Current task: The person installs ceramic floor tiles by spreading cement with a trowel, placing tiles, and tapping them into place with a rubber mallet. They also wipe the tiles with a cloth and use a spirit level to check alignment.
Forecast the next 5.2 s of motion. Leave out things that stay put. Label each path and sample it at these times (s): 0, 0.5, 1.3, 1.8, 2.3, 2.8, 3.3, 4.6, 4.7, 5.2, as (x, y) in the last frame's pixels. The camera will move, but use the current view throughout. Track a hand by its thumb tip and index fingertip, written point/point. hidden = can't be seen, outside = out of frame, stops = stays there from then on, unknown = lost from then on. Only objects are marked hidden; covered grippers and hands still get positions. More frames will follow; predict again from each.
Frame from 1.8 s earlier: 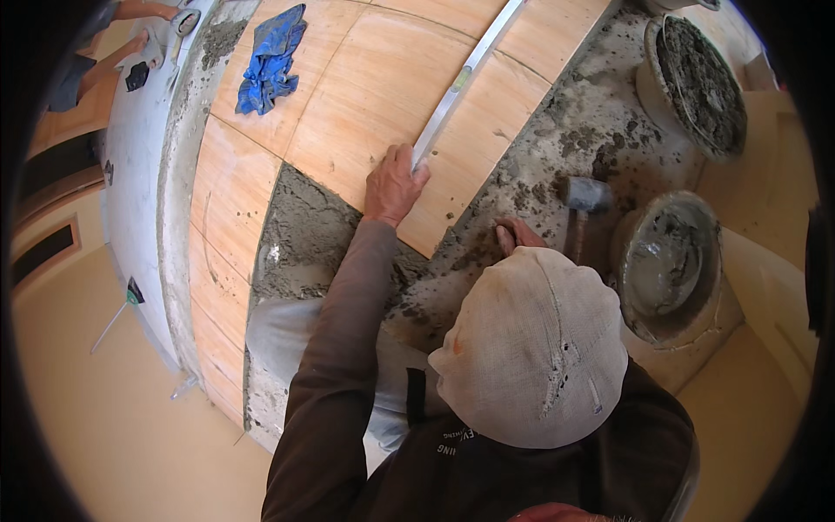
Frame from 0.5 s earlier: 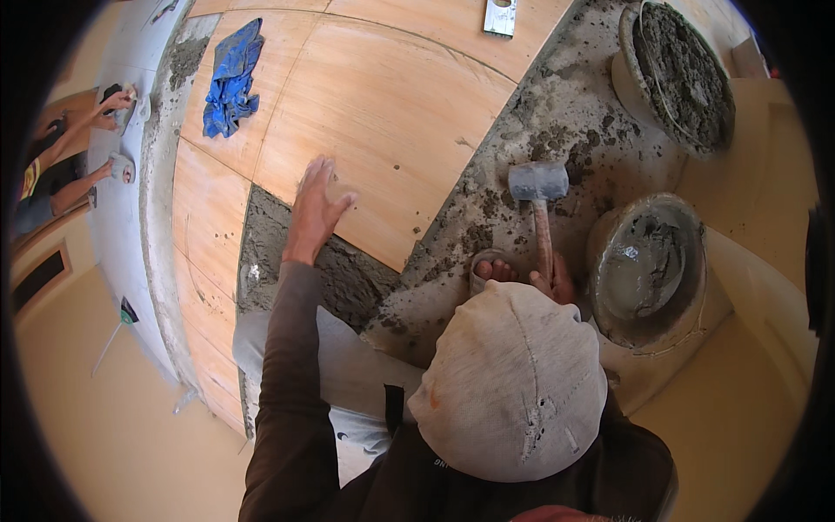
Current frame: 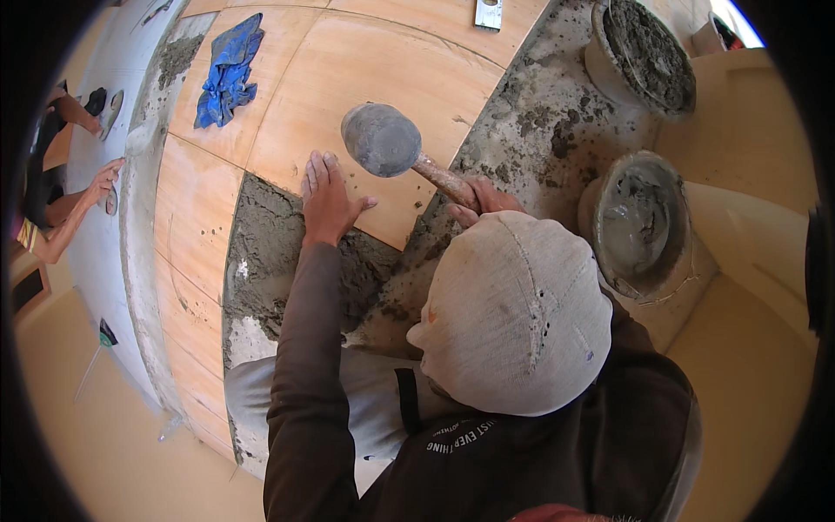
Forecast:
rubber mallet with wooden handle: (420, 164) (425, 118) (421, 140) (431, 125) (459, 154) (427, 155) (410, 114) (552, 184) (540, 160) (540, 160)
left hand: (373, 201)/(327, 155) (385, 190)/(338, 149) (390, 179)/(335, 154) (380, 177)/(326, 153) (382, 178)/(329, 152) (373, 191)/(327, 162) (373, 188)/(328, 162) (372, 144)/(334, 131) (367, 148)/(329, 135) (382, 168)/(342, 151)
right hand: (448, 207)/(464, 197) (446, 158)/(467, 159) (450, 180)/(468, 172) (452, 187)/(470, 181) (471, 200)/(475, 186) (463, 205)/(476, 199) (451, 181)/(473, 177) (521, 229)/(529, 225) (430, 160)/(447, 158) (205, 117)/(193, 89)

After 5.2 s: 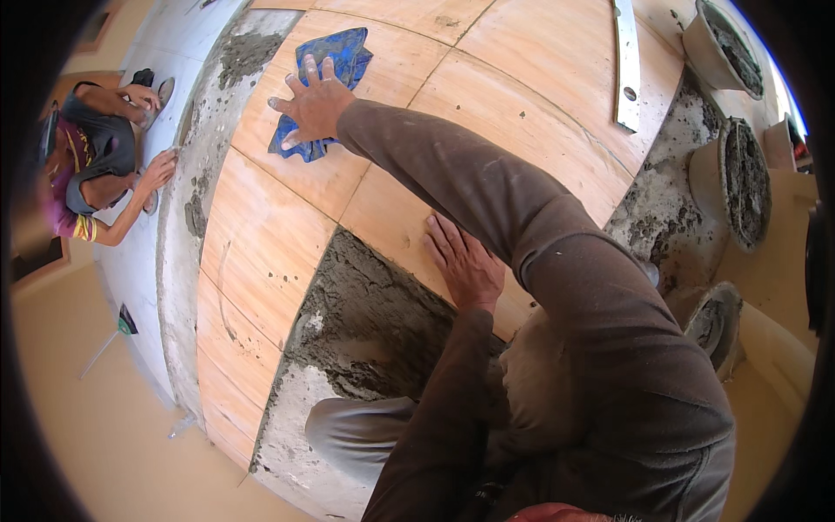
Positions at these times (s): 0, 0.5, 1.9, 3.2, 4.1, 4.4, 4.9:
blue cloth: (324, 89) (408, 56) (589, 154) outside stops
left hand: (489, 245)/(451, 220) (488, 232)/(448, 209) (482, 230)/(443, 207) (494, 238)/(454, 212) (501, 230)/(464, 202) unknown
right hand: (287, 142)/(273, 102) (407, 83)/(400, 55) (552, 169)/(574, 131) (586, 68)/(599, 47) (498, 43)/(507, 11) (480, 110)/(479, 74) (503, 139)/(497, 106)

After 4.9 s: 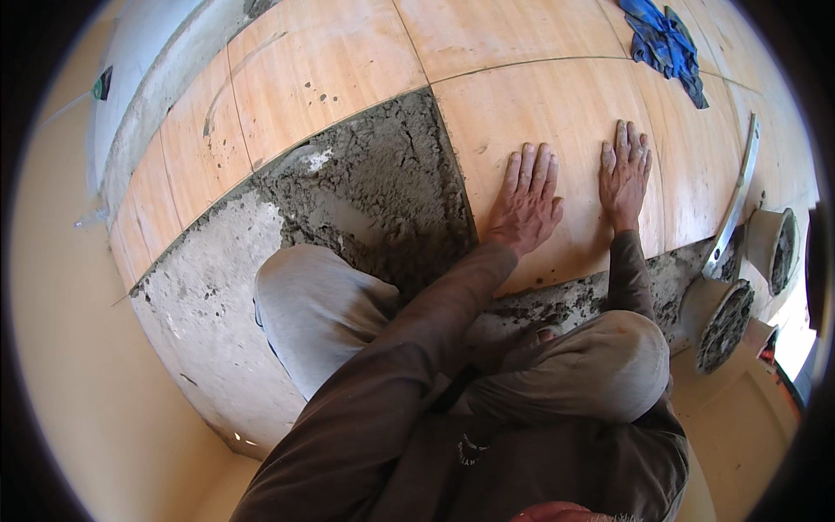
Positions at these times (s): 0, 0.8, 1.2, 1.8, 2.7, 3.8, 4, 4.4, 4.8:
rubber mallet with wooden handle: (609, 330) (609, 330) (609, 330) (609, 330) (657, 94) hidden hidden hidden (586, 165)
left hand: (563, 202)/(552, 158) (557, 199)/(551, 156) (395, 65)/(389, 43) (331, 49)/(316, 30) (339, 56)/(322, 37) unknown
right hand: (608, 146)/(624, 123) (610, 314)/(620, 307) (609, 325)/(618, 319) (610, 377)/(617, 375) (713, 132)/(712, 113) unknown

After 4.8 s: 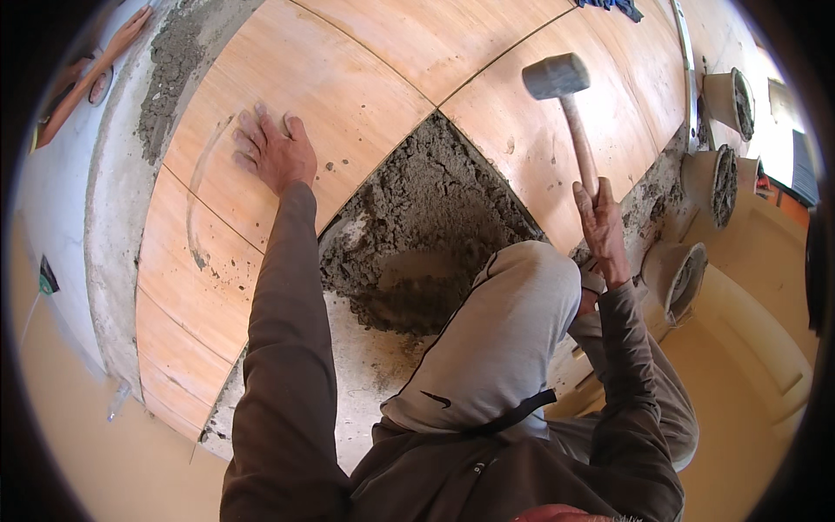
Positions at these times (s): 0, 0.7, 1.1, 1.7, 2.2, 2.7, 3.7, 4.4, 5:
rubber mallet with wooden handle: (571, 115) (562, 128) (614, 186) (611, 230) (592, 195) (651, 156) (603, 48) (620, 88) (650, 137)
left hand: (291, 116)/(256, 106) (294, 114)/(266, 101) (552, 184)/(546, 132) unknown
right hand: (579, 181)/(590, 189) (564, 183)/(550, 197) (594, 242)/(589, 243) (579, 275)/(583, 283) (579, 261)/(582, 266) (634, 206)/(632, 206) (616, 109)/(617, 115) (616, 171)/(617, 178) (631, 212)/(627, 219)

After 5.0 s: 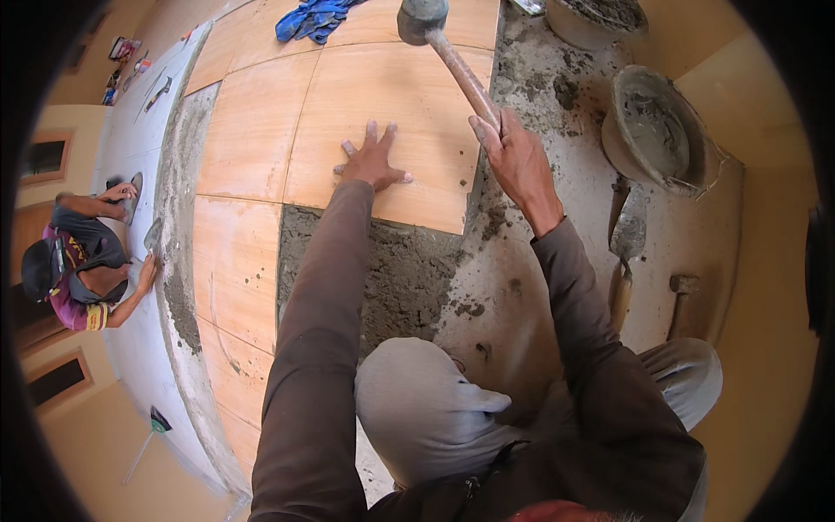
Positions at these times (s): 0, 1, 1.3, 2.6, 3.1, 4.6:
rubber mallet with wooden handle: (446, 54) (427, 81) (439, 104) (449, 11) outside (376, 23)
right hand: (476, 131)/(498, 140) (463, 162)/(489, 165) (472, 177)/(495, 177) (472, 55)/(493, 58) (457, 44)/(478, 47) (403, 81)/(430, 85)

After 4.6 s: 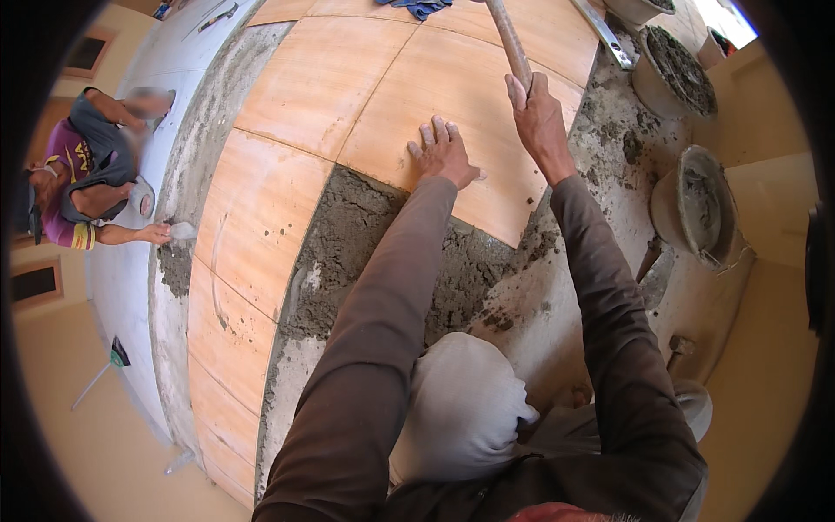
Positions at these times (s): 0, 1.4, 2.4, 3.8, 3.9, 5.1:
rubber mallet with wooden handle: (500, 18) (632, 188) (632, 176) stops
blue cloth: (417, 7) (417, 7) outside (453, 16) (472, 6) (378, 54)
left hand: (485, 174)/(450, 123) (468, 98)/(445, 76) (471, 107)/(444, 83) (463, 107)/(441, 82) (464, 106)/(442, 81) (479, 102)/(451, 77)
right hand: (509, 82)/(527, 94) (617, 221)/(614, 236) outside (422, 28)/(423, 13) (448, 17)/(451, 4) (369, 84)/(364, 74)

